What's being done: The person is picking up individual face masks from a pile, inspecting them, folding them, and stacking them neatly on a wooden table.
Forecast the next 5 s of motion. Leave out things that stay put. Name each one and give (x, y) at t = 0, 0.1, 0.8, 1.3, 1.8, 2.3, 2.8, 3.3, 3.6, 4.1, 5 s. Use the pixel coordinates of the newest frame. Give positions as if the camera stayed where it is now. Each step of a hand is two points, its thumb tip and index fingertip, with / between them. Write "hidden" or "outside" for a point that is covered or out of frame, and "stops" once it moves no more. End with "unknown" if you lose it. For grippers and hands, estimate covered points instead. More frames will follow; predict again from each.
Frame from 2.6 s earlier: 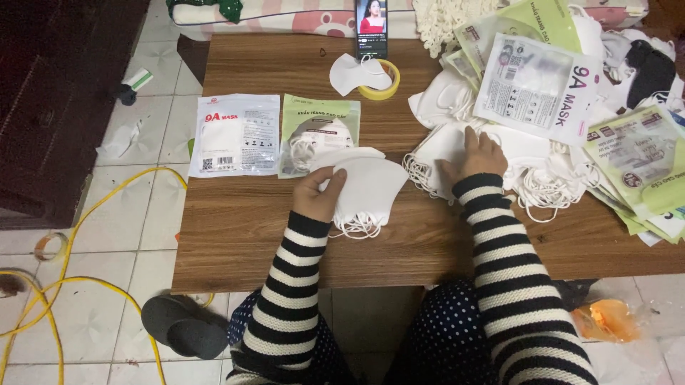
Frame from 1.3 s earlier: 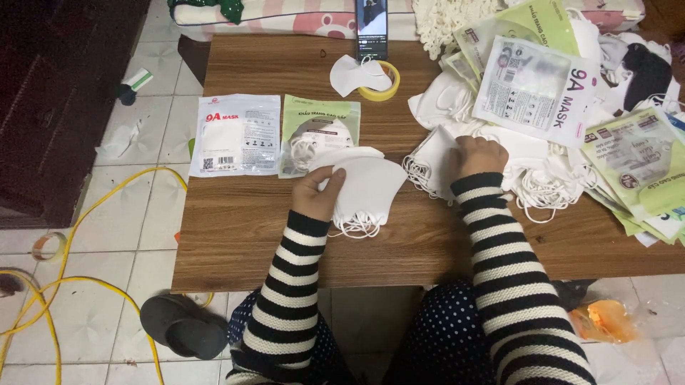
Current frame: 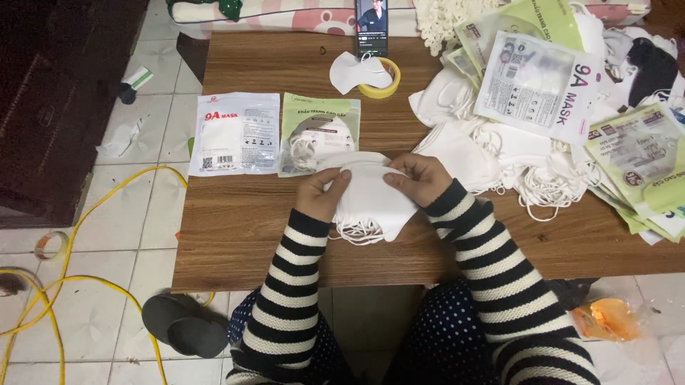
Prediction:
stack of white face masks: (362, 197) (362, 197) (355, 192) (356, 192) (357, 192) (355, 192) (354, 192) (343, 183) (351, 195) (357, 197) (337, 182)
white face mask: (377, 200) (377, 200) (363, 193) (365, 193) (364, 193) (363, 193) (363, 193) (349, 184) hidden hidden hidden
white face mask: hidden hidden hidden (442, 151) (442, 151) (442, 151) (441, 152) (411, 161) (382, 193) (380, 199) (387, 171)
left hand: (351, 172)/(354, 172) (353, 173)/(354, 172) (346, 171)/(346, 168) (346, 172)/(347, 169) (347, 172)/(348, 168) (346, 173)/(347, 170) (345, 171)/(345, 169) (335, 170)/(336, 168) (345, 170)/(346, 168) (354, 174)/(353, 173) (329, 163)/(329, 160)
right hand: (385, 175)/(386, 170) (384, 175)/(384, 171) (416, 158)/(419, 145) (442, 164)/(467, 134) (459, 168)/(462, 128) (445, 166)/(465, 130) (457, 153)/(463, 129) (425, 147)/(429, 138) (389, 173)/(390, 164) (385, 179)/(384, 168) (406, 158)/(402, 150)

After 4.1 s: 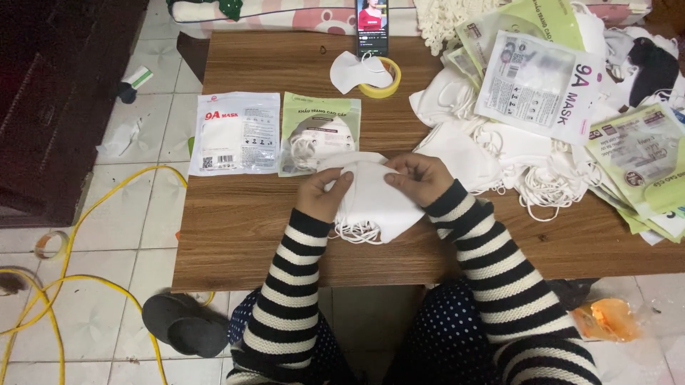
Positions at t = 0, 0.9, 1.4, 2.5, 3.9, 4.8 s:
stack of white face masks: (358, 197) (338, 182) (355, 197) (360, 195) (352, 190) (347, 187)
white face mask: (381, 199) (387, 171) (377, 201) (372, 196) (360, 193) (354, 189)
white face mask: hidden hidden hidden (442, 150) (439, 152) (425, 144)
left hand: (354, 174)/(354, 173) (329, 163)/(330, 160) (353, 171)/(350, 169) (348, 175)/(348, 173) (344, 172)/(342, 168) (339, 168)/(337, 164)
right hand: (386, 179)/(385, 168) (406, 158)/(403, 149) (384, 180)/(386, 177) (443, 166)/(464, 137) (455, 140)/(459, 135) (453, 154)/(451, 125)

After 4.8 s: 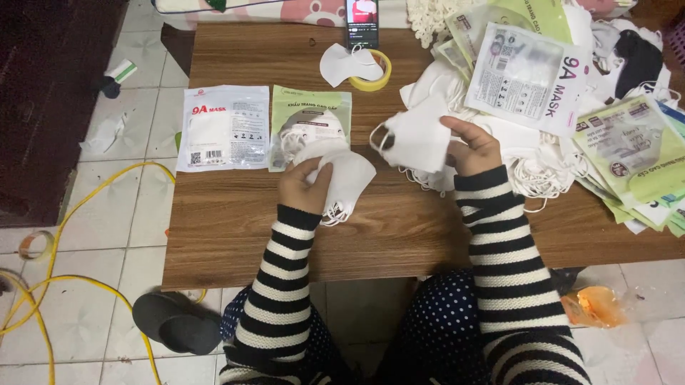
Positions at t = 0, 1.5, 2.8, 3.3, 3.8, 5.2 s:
stack of white face masks: (339, 181) (342, 181) (339, 179) (337, 178) (336, 178) (353, 199)
white face mask: (417, 137) (433, 133) (397, 155) (389, 152) (390, 158) (380, 208)
left hand: (331, 161)/(329, 158) (329, 162)/(330, 157) (331, 159)/(332, 156) (328, 161)/(327, 158) (327, 162)/(326, 158) (352, 179)/(352, 175)
right hand: (445, 147)/(442, 118) (436, 158)/(447, 128) (421, 147)/(414, 131) (414, 165)/(409, 129) (416, 154)/(412, 132) (378, 188)/(381, 188)

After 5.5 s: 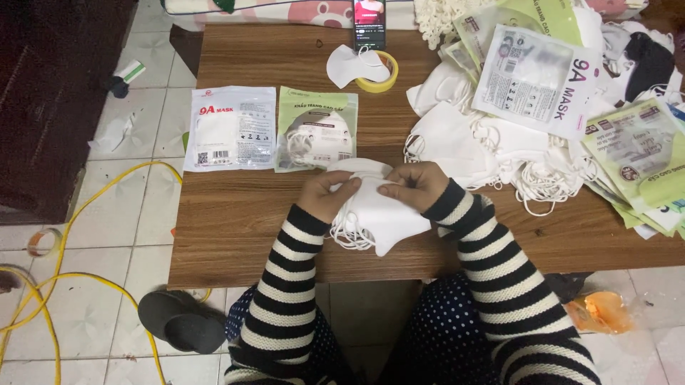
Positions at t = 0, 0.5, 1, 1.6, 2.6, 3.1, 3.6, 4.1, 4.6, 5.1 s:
stack of white face masks: (361, 203) (363, 203) (355, 190) (352, 188) (354, 188) (361, 191) (362, 191) (364, 192) (367, 193) (371, 202)
white face mask: (386, 212) (382, 209) (366, 191) (362, 189) hidden hidden hidden hidden hidden hidden
white face mask: (446, 137) (446, 137) (446, 137) (436, 128) (374, 188) (373, 190) (372, 190) (372, 189) (372, 189) hidden
white face mask: hidden hidden hidden hidden hidden hidden (440, 145) (438, 150) (429, 145) (391, 191)
left hand: (363, 180)/(362, 179) (362, 184)/(360, 179) (345, 169)/(343, 165) (341, 167)/(341, 163) (337, 163)/(336, 160) (348, 171)/(343, 166) (342, 170)/(341, 167) (337, 171)/(338, 170) (341, 175)/(356, 157) (365, 162)/(363, 160)
right hand: (383, 191)/(386, 191) (378, 183)/(382, 181) (450, 145)/(464, 131) (462, 129)/(461, 118) (388, 172)/(387, 154) (397, 161)/(396, 150) (446, 167)/(462, 137) (457, 152)/(459, 136) (451, 132)/(457, 126) (400, 169)/(402, 162)

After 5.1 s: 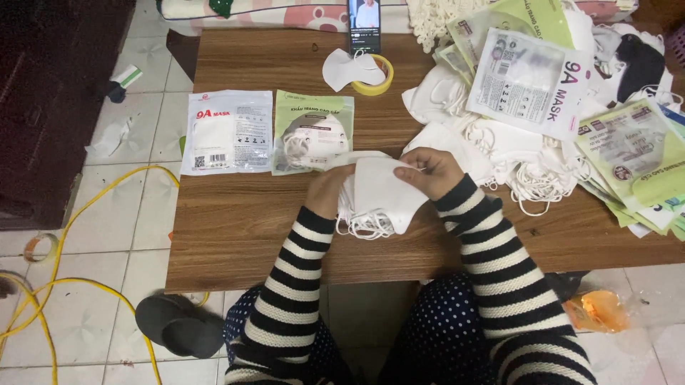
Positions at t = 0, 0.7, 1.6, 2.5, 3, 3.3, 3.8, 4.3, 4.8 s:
stack of white face masks: (366, 203) (388, 206) (376, 204) (366, 200) (427, 152) stops
white face mask: (386, 192) (393, 199) (339, 165) (328, 162) (333, 163) (335, 165) (337, 167) (342, 179) (353, 192)
white face mask: hidden hidden hidden hidden (434, 152) (434, 152) (434, 155) (382, 196) (374, 199)
left hand: (359, 164)/(358, 162) (377, 183)/(377, 182) (313, 160)/(318, 150) (292, 157)/(301, 146) (296, 157)/(306, 148) (300, 158)/(308, 149) (304, 157)/(309, 147) (331, 163)/(336, 155) (343, 171)/(350, 164)
right hand: (394, 170)/(397, 164) (442, 166)/(465, 136) (430, 160)/(437, 136) (369, 213)/(382, 182) (440, 161)/(455, 140) (446, 161)/(458, 134) (453, 139)/(454, 136) (389, 171)/(391, 161) (380, 176)/(381, 168)

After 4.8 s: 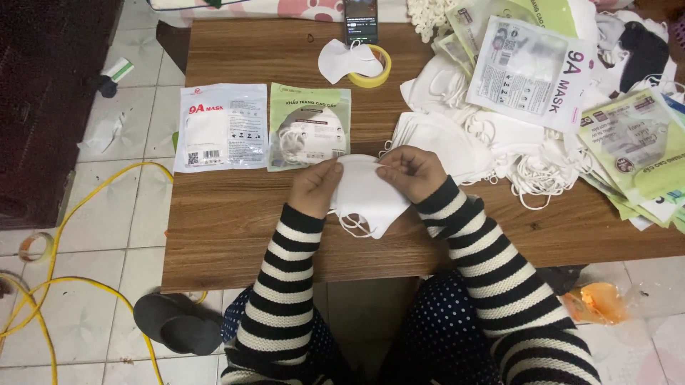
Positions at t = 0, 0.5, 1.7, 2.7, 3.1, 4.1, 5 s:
white face mask: (349, 187) (352, 188) (347, 180) (337, 172) (347, 184) (352, 189) (354, 186)
white face mask: (370, 195) (369, 195) (352, 180) (340, 172) hidden hidden hidden
white face mask: (440, 142) (440, 142) (440, 142) (398, 172) (376, 195) (370, 195) (362, 188)
white face mask: hidden hidden hidden hidden (442, 143) (442, 143) (425, 152)
left hand: (338, 167)/(346, 159) (346, 168)/(351, 160) (327, 160)/(333, 153) (317, 156)/(322, 149) (338, 163)/(343, 156) (350, 168)/(353, 162) (340, 163)/(344, 156)
right hand: (376, 171)/(377, 163) (377, 169)/(378, 162) (432, 160)/(449, 138) (405, 156)/(408, 149) (378, 174)/(379, 168) (373, 172)/(376, 167) (425, 164)/(430, 129)

